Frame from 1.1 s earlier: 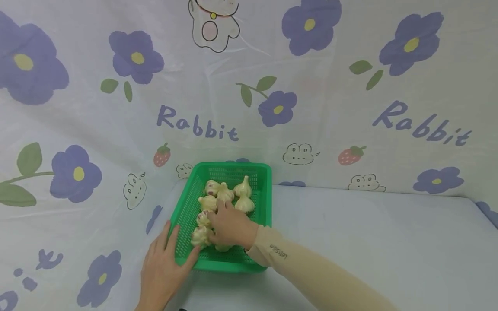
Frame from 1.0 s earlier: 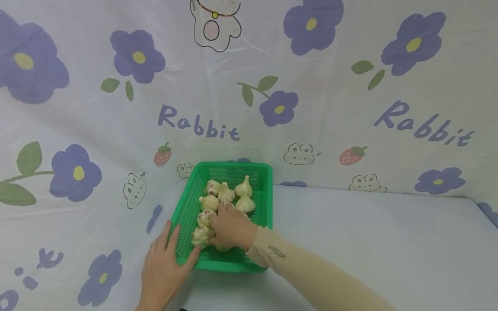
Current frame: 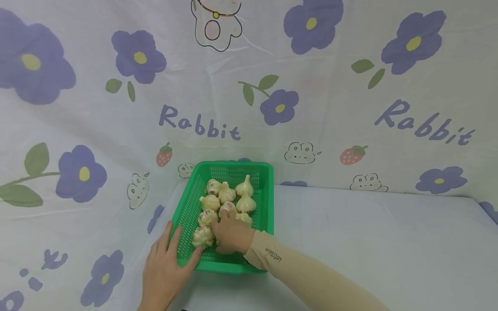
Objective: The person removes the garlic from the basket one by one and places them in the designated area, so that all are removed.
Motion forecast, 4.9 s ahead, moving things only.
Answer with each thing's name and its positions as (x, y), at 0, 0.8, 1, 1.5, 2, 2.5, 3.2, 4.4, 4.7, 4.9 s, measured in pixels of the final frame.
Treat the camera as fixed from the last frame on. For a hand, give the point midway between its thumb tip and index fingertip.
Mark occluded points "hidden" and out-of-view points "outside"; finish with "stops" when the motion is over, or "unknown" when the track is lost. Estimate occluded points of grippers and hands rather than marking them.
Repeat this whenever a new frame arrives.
garlic bulb: (223, 242) (222, 238) (223, 234) (225, 223) (241, 214) (261, 205) (289, 198) (290, 191) (286, 192) (285, 193)
right hand: (223, 229) (220, 223) (221, 220) (228, 215) (242, 207) (261, 200) (287, 196) (289, 189) (286, 190) (283, 192)

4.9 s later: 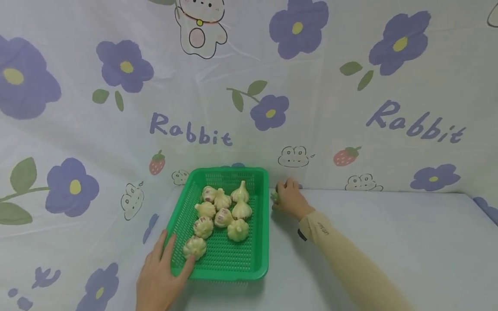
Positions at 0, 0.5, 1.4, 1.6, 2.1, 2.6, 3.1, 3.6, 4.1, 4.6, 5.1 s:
right hand: (278, 195) (277, 196) (280, 191) (281, 190) (280, 189) (267, 189) (252, 193) (239, 197) (218, 203) (203, 220) (199, 227)

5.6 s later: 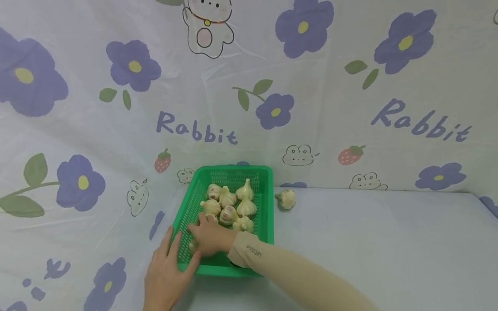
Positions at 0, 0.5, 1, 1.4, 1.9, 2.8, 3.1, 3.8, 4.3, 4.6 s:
garlic bulb: (195, 246) (196, 247) (196, 247) (197, 240) (198, 232) (221, 215) (233, 209) (270, 198) (291, 191) (300, 190)
right hand: (199, 234) (198, 236) (199, 237) (203, 235) (203, 228) (224, 212) (234, 206) (269, 196) (287, 190) (296, 189)

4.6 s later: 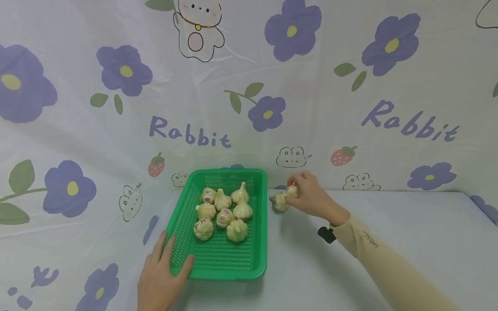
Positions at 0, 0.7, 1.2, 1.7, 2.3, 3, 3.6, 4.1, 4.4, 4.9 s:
garlic bulb: (293, 192) (301, 197) (298, 201) stops
right hand: (289, 190) (296, 193) (294, 195) (294, 197) (294, 197) (296, 192) (288, 189) (269, 194) (262, 195) (245, 197)

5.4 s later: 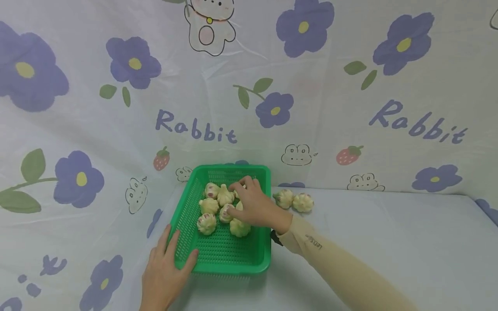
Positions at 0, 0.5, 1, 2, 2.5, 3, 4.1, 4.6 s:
garlic bulb: (206, 224) (206, 224) (206, 224) (203, 225) (203, 226) (205, 227) (201, 221) (205, 209)
right hand: (234, 195) (223, 199) (209, 205) (206, 217) (208, 221) (210, 222) (206, 218) (209, 205)

